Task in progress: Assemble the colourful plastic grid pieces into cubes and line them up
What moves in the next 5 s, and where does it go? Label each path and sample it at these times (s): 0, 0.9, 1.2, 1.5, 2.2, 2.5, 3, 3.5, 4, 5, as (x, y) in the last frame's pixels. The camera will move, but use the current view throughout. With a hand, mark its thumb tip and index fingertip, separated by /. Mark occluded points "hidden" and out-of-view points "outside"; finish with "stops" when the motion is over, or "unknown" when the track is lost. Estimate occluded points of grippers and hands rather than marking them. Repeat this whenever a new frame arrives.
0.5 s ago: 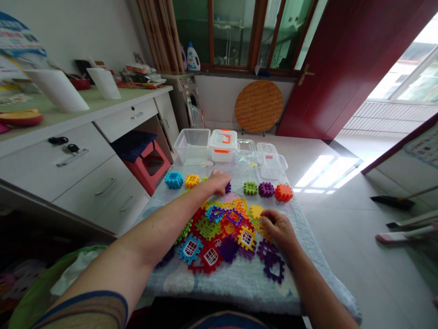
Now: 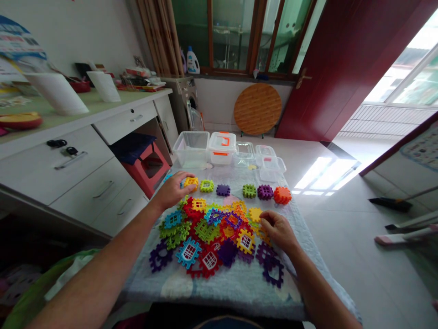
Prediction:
stack of dark purple grid tiles: (223, 190) (222, 190) (220, 190) (226, 181) (231, 189) stops
left hand: (196, 186)/(197, 179) (176, 204)/(177, 203) stops
right hand: (262, 219)/(259, 221) (222, 196)/(223, 187) (222, 197)/(223, 187) (228, 187)/(229, 178) (233, 198)/(233, 187) (233, 198)/(233, 188) (230, 195)/(231, 183) (230, 223)/(225, 214) (216, 227)/(213, 217) (214, 222)/(214, 218)

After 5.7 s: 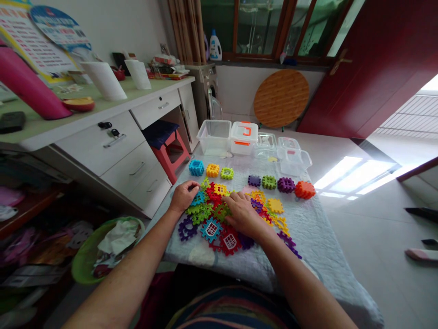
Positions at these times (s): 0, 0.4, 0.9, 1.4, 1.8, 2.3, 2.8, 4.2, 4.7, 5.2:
lime green grid tile: (222, 211) (240, 195) (244, 204) (243, 207) (243, 203) (230, 203) (226, 204) (269, 180) stops
left hand: (198, 187)/(200, 187) (197, 193)/(198, 189) (197, 224)/(198, 221) (195, 219)/(198, 219) (213, 198)/(212, 195) (210, 189)/(212, 189) (197, 185)/(198, 187) stops
right hand: (227, 214)/(222, 206) (246, 198)/(245, 200) (248, 214)/(245, 200) (245, 216)/(240, 200) (243, 212)/(241, 196) (231, 210)/(232, 194) (223, 214)/(227, 200) (270, 187)/(270, 178) (270, 187)/(270, 179) (260, 199)/(258, 189)

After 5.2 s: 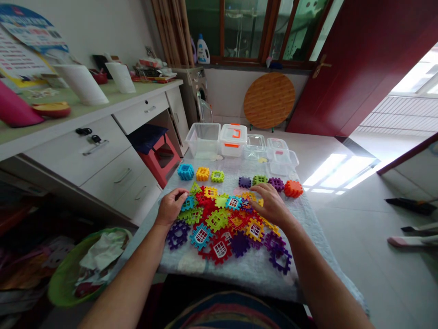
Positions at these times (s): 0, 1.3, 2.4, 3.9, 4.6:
blue grid tile: (189, 203) (184, 206) (209, 207) stops
blue tile with white arched window: (201, 236) (201, 236) (201, 236) (206, 212) (207, 208)
left hand: (186, 194)/(188, 193) (179, 214)/(188, 197) (207, 217)/(208, 202) (204, 201)/(207, 199) (205, 217)/(215, 199)
right hand: (250, 200)/(247, 190) (270, 207)/(267, 204) stops

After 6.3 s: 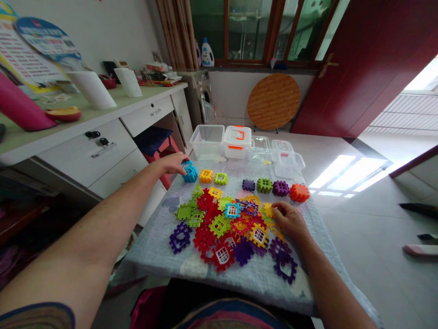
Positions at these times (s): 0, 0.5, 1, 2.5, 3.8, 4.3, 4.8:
yellow window grid tile: (216, 193) (216, 193) (216, 193) (231, 206) (227, 206) (232, 200) (227, 202)
left hand: (184, 174)/(190, 163) (185, 177)/(193, 169) (188, 174)/(196, 153) (228, 202)/(231, 197) (248, 271)/(255, 236) (249, 264)/(249, 245) (222, 214)/(224, 195)
right hand: (274, 210)/(271, 210) (274, 210)/(271, 210) (274, 210)/(271, 211) (271, 216)/(270, 205) (261, 214)/(263, 206) (232, 207)/(231, 195) (231, 211)/(226, 194)

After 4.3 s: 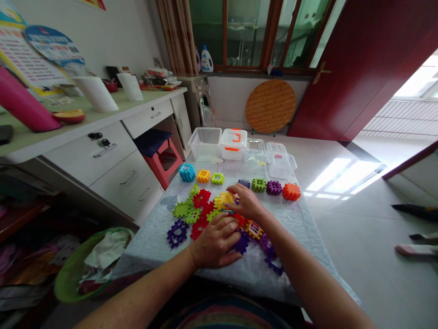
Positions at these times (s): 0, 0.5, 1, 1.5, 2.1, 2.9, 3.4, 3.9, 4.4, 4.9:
yellow window grid tile: (227, 198) (222, 201) (222, 206) (223, 205) (225, 206) (206, 172) stops
left hand: (241, 256)/(242, 239) (217, 210)/(219, 193) (221, 218)/(224, 196) (223, 215)/(226, 196) (224, 216)/(229, 195) (203, 177)/(212, 164) (201, 181)/(211, 171) unknown
right hand: (227, 204)/(226, 193) (226, 209)/(221, 193) (230, 212)/(225, 197) (270, 204)/(269, 199) (269, 206)/(266, 203) stops

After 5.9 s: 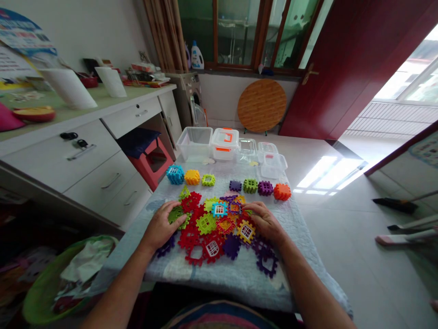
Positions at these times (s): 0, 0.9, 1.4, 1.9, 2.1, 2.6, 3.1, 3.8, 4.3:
purple open-frame tile: (235, 207) (235, 207) (232, 207) (233, 207) (232, 207) (235, 204) (259, 209) (258, 206) (234, 182)
left hand: (184, 215)/(181, 205) (171, 210)/(171, 205) (172, 211)/(173, 208) stops
right hand: (251, 216)/(242, 211) (246, 214)/(242, 207) (231, 213)/(224, 203) (234, 214)/(224, 197) (232, 215)/(223, 199) (237, 208)/(228, 201) (255, 206)/(253, 196) (255, 211)/(255, 201) (237, 188)/(234, 180)

